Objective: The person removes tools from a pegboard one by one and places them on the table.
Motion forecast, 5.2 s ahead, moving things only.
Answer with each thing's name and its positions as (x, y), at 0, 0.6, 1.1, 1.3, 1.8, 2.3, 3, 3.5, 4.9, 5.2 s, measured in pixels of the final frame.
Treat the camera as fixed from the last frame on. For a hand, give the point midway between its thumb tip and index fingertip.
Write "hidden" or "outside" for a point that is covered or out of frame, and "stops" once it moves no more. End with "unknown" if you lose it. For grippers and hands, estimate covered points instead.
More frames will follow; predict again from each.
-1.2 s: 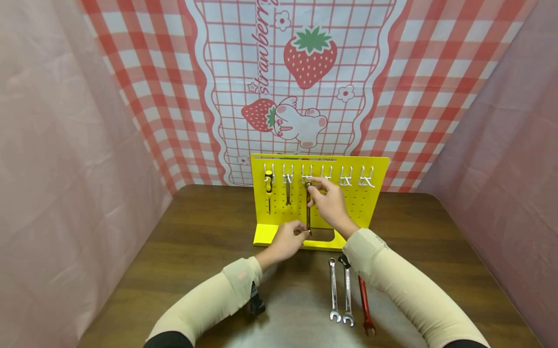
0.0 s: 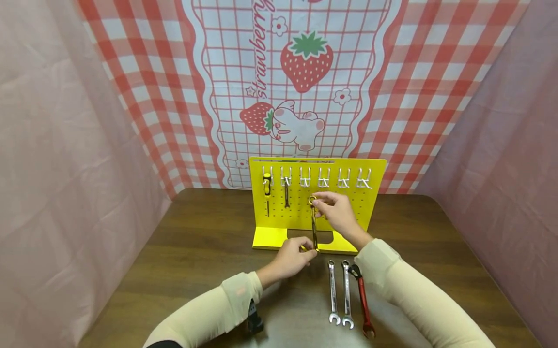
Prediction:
gold combination wrench: (314, 225) (317, 238) (317, 261) (318, 268) (318, 277) (317, 278) (318, 282) (319, 289) stops
left hand: (321, 251) (320, 266) (320, 290) (321, 296) (321, 304) (319, 305) (321, 310) (321, 314) (313, 245) (301, 221)
right hand: (317, 198) (322, 212) (324, 234) (323, 239) (324, 246) (323, 247) (327, 252) (326, 257) (321, 225) (312, 213)

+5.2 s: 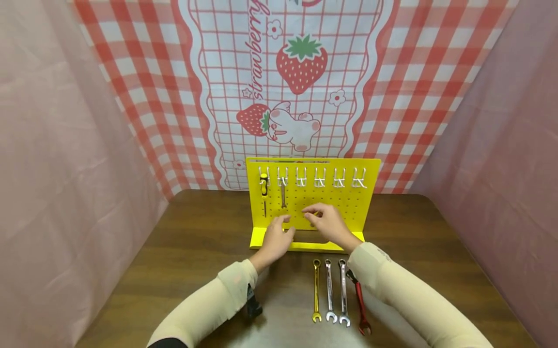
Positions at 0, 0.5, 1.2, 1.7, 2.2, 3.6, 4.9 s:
small silver wrench: (283, 194) (283, 194) (283, 193) (286, 195) (285, 200) (291, 208) (300, 252)
left hand: (298, 221) (292, 210) (290, 207) (294, 208) (292, 213) (298, 226) (306, 267)
right hand: (308, 213) (293, 195) (289, 184) (288, 184) (289, 184) (292, 188) (305, 232)

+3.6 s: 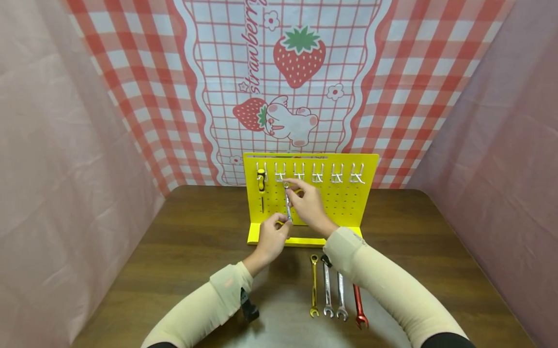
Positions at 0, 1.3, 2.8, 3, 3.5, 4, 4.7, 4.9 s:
small silver wrench: (289, 204) (298, 248) (302, 270) (301, 271) stops
left hand: (296, 222) (304, 263) (305, 284) (305, 284) (306, 284) (306, 283) (302, 266) (299, 258)
right hand: (290, 184) (302, 229) (307, 250) (306, 251) (307, 253) (306, 253) (304, 248) (304, 244)

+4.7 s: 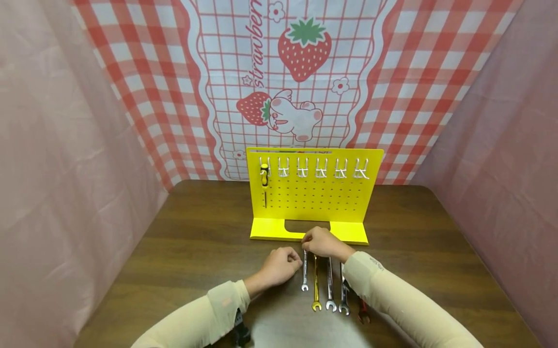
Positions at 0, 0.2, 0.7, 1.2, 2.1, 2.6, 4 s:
left hand: (305, 262) (303, 254) (294, 236) (280, 214) (271, 201) (273, 200) (269, 212)
right hand: (307, 244) (307, 240) (302, 222) (291, 199) (272, 171) (271, 170) (267, 173)

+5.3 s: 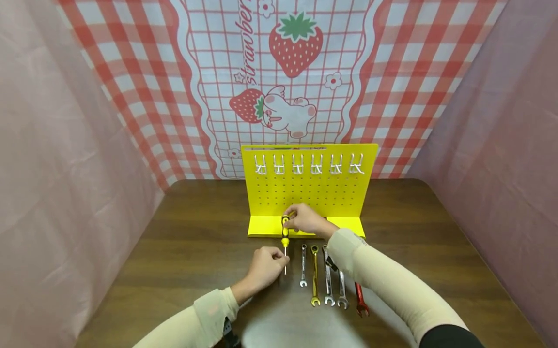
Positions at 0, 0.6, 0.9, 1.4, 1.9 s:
yellow and black screwdriver: (285, 243) (290, 259) (289, 261) (291, 266) (292, 266)
left hand: (292, 259) (293, 275) stops
right hand: (289, 221) (294, 236) (296, 238) (299, 245) (300, 241)

